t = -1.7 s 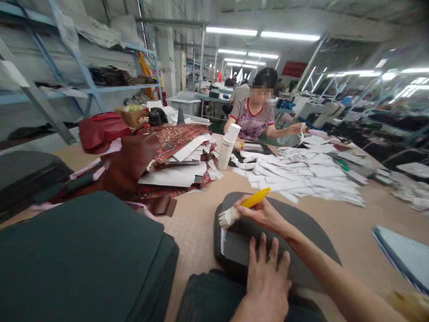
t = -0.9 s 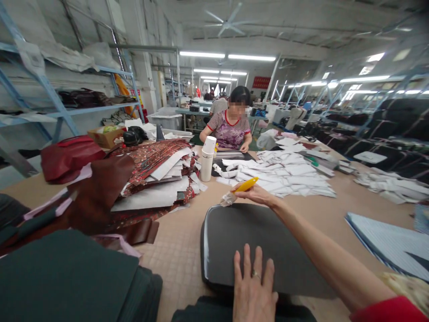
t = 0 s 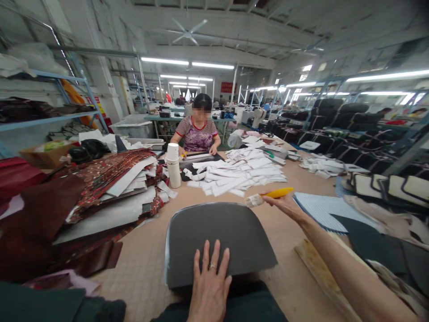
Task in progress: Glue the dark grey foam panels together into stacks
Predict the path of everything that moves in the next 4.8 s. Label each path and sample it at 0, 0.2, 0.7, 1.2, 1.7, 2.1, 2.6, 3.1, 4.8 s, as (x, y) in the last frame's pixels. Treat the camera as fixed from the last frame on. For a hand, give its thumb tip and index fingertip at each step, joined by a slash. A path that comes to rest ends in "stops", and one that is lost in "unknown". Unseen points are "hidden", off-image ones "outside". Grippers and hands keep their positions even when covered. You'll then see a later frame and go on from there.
yellow-handled glue brush: (269, 196) (257, 195) (278, 220) (273, 214) (325, 305) (252, 276) (203, 278) (271, 268) hidden
left hand: (226, 272)/(230, 250) (222, 271)/(230, 249) (220, 270)/(229, 249) (226, 270)/(230, 250) (227, 273)/(232, 251) (169, 254)/(177, 231) (169, 262)/(180, 236) (170, 264)/(182, 236) unknown
right hand: (261, 195)/(260, 195) (253, 195)/(252, 195) (272, 218)/(270, 218) (270, 211)/(265, 211) (311, 294)/(302, 280) (236, 270)/(236, 269) (189, 278)/(192, 284) (261, 266)/(263, 271) unknown

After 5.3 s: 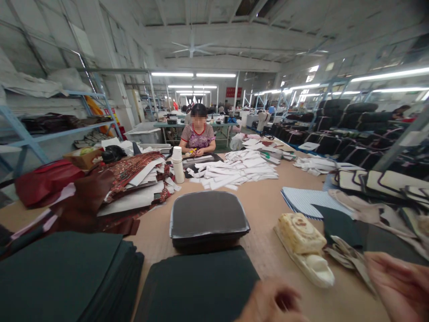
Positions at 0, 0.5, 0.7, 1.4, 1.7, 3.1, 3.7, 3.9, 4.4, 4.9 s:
yellow-handled glue brush: hidden (359, 251) (329, 240) (234, 172) (284, 171) outside outside outside outside outside
dark grey foam panel: (208, 214) (207, 213) (205, 211) (205, 184) (219, 160) (272, 246) (206, 289) (206, 311) (201, 321) outside

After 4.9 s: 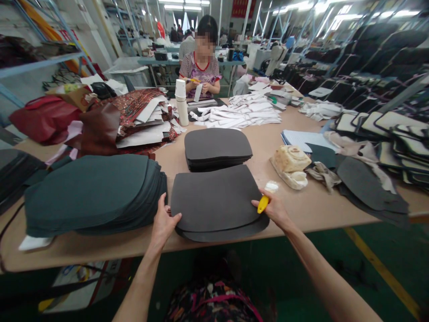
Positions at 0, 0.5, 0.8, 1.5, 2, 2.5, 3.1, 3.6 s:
yellow-handled glue brush: (266, 198) (266, 198) (264, 197) (264, 198) (267, 196) (245, 197) (260, 192) (259, 191)
left hand: (181, 213)/(167, 194) (181, 213)/(167, 194) (181, 214)/(172, 191) (214, 215)/(222, 205) (216, 216)/(223, 206) (216, 221)/(228, 210) (218, 224)/(228, 212) (224, 181)/(225, 174)
right hand: (252, 201)/(256, 190) (253, 201)/(256, 190) (253, 202)/(254, 190) (254, 201)/(255, 188) (256, 202)/(258, 189) (238, 199)/(234, 195) (251, 193)/(247, 187) (251, 192)/(246, 187)

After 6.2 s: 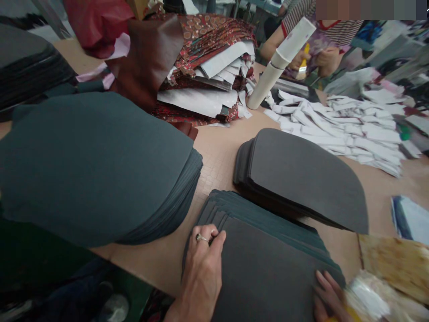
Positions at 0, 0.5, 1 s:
yellow-handled glue brush: (359, 304) (278, 273) (332, 290)
dark grey foam panel: (261, 282) (285, 300) (287, 309)
left hand: (215, 243)/(228, 232) (248, 257)/(260, 234) (318, 299)/(317, 260)
right hand: (313, 298)/(311, 289) (270, 274)/(267, 258) (311, 286)/(310, 274)

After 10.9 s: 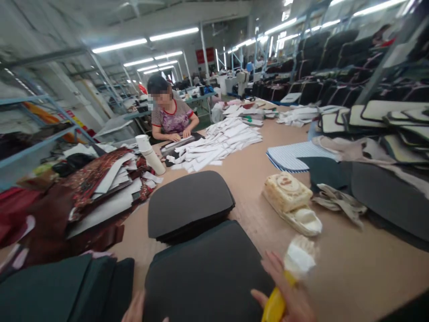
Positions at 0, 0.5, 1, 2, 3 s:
yellow-handled glue brush: (289, 279) (211, 262) (88, 294) (32, 320) hidden
dark green fabric panel: (40, 293) (40, 293) outside outside (207, 298)
right hand: (256, 288)/(259, 263) (194, 291)/(193, 275) outside/(80, 304) outside/(27, 296) unknown

